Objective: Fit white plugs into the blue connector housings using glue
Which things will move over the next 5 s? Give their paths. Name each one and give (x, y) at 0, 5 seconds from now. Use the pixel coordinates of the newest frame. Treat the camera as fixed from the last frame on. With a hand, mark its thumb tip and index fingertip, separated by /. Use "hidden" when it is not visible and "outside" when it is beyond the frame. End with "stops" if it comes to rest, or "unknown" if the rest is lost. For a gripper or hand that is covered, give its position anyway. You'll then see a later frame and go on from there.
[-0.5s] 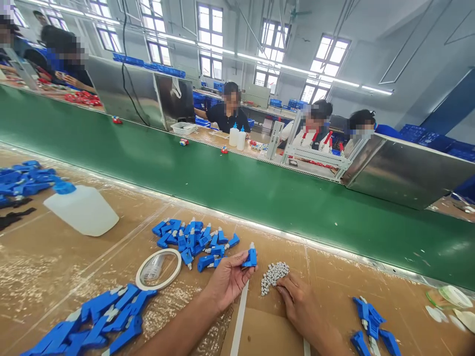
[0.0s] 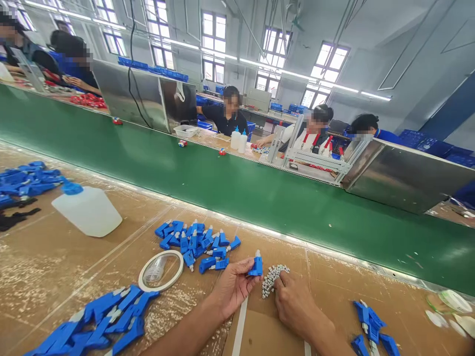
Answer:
blue connector housing: (256, 266) (288, 312)
left hand: (255, 263)/(256, 261) (285, 317)/(287, 319)

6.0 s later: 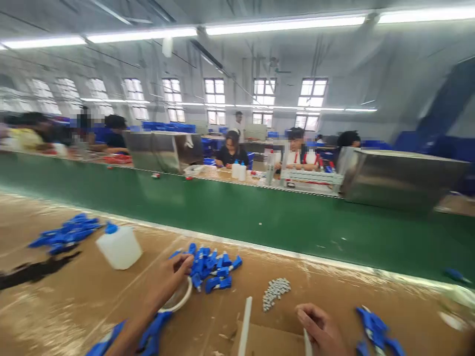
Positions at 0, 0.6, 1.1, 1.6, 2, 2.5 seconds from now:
blue connector housing: (375, 322) (375, 322) (362, 325) (355, 324) (349, 323) (282, 336)

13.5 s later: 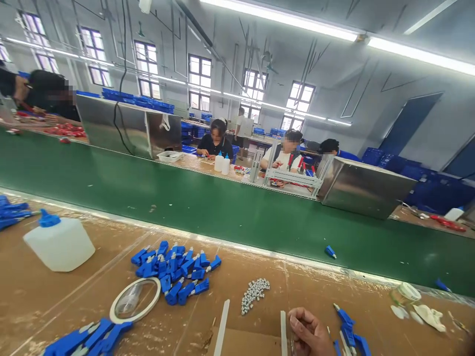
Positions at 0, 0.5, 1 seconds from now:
blue connector housing: (330, 252) (327, 251) (288, 310)
right hand: (292, 315)/(287, 323) (325, 252)/(327, 248) (283, 316)/(274, 299)

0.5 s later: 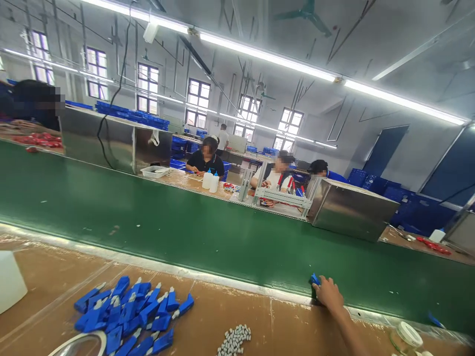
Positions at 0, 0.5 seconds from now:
blue connector housing: (315, 281) outside
right hand: (313, 281)/(316, 276) outside

